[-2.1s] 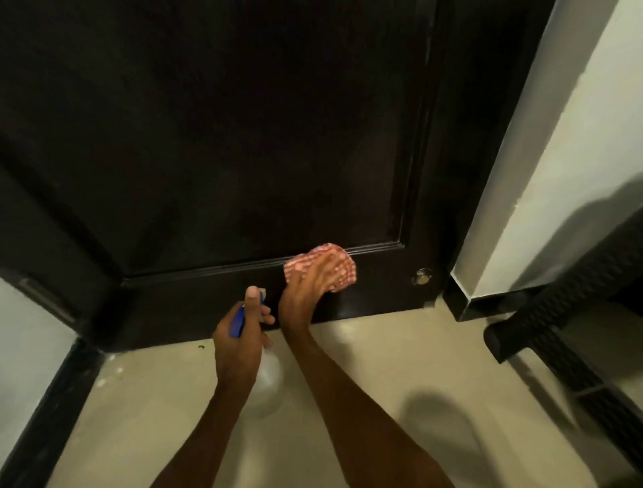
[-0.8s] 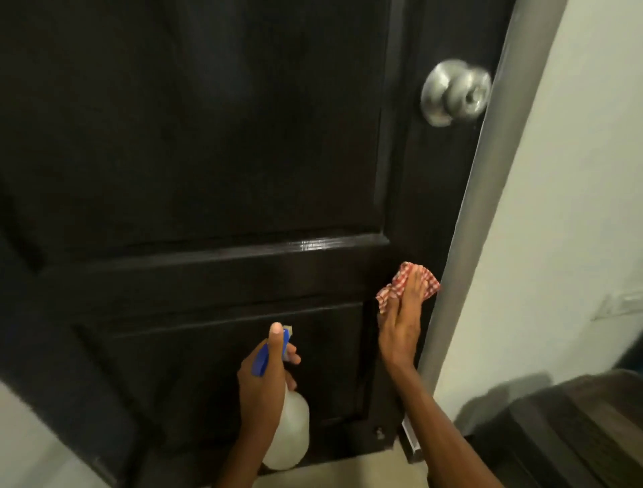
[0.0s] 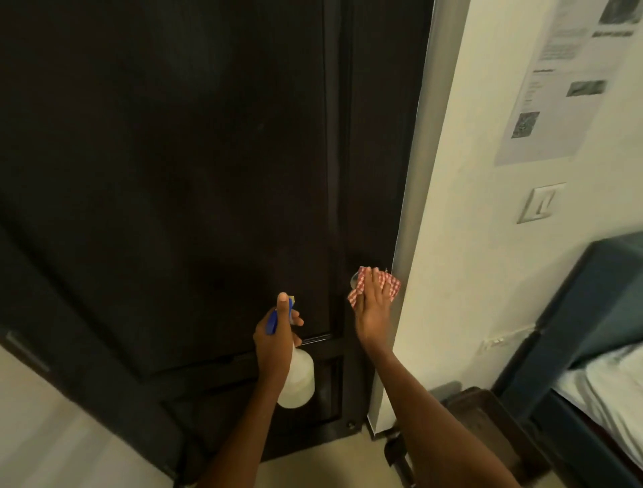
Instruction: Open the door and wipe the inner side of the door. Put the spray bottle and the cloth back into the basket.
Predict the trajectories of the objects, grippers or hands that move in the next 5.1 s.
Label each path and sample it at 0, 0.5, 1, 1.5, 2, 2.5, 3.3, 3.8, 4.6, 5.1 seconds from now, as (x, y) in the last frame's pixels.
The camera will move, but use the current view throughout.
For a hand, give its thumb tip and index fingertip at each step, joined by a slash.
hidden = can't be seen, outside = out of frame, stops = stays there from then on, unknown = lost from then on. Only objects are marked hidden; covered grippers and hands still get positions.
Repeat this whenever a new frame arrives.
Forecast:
white spray bottle with blue trigger: (292, 360) (309, 345) (319, 324) (327, 338) (334, 377) (396, 387) (487, 385) (492, 406) (487, 407) (487, 407)
red and white checkered cloth: (375, 287) (373, 281) (369, 274) (371, 273) (386, 315) (460, 372) (526, 430) (523, 444) (548, 412) (612, 415)
dark wooden door with silver knob: (221, 221) (218, 234) (223, 230) (224, 228) (342, 346) stops
left hand: (281, 298)/(296, 310) (301, 288)/(308, 298) (311, 275)/(317, 281) (317, 285)/(323, 294) (330, 319)/(334, 327) (410, 344)/(400, 350) (505, 375)/(483, 371) (499, 410)/(491, 399) (522, 413)/(530, 410) (611, 436)/(609, 424)
right hand: (358, 295)/(372, 271) (352, 294)/(363, 267) (347, 293)/(361, 258) (348, 293)/(359, 259) (378, 328)/(387, 297) (458, 378)/(464, 354) (512, 434)/(534, 420) (514, 445)/(533, 436) (549, 417)/(557, 406) (628, 420)/(627, 412)

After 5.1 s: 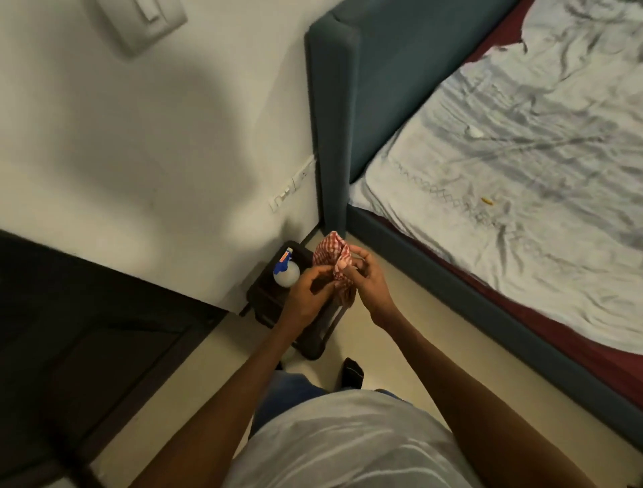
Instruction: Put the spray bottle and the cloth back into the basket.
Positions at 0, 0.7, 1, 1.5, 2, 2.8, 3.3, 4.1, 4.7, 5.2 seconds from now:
red and white checkered cloth: (335, 262) (314, 275) (309, 277) (317, 268) (300, 258) (276, 310) (245, 286) (284, 305) stops
left hand: (335, 283)/(334, 271) (299, 272)/(299, 263) (266, 284)/(271, 276) (312, 270)/(301, 259) (300, 258)/(289, 246) (244, 331)/(248, 327) (220, 309)/(219, 305) (287, 341)/(289, 332) (263, 291)/(264, 295) (258, 293)/(259, 294)
right hand: (342, 264)/(348, 248) (326, 262)/(315, 255) (343, 239)/(331, 237) (310, 247)/(308, 247) (302, 269)/(287, 239) (300, 281)/(295, 279) (267, 270)/(266, 265) (324, 309)/(317, 303) (298, 321)/(304, 314) (306, 313)/(308, 316)

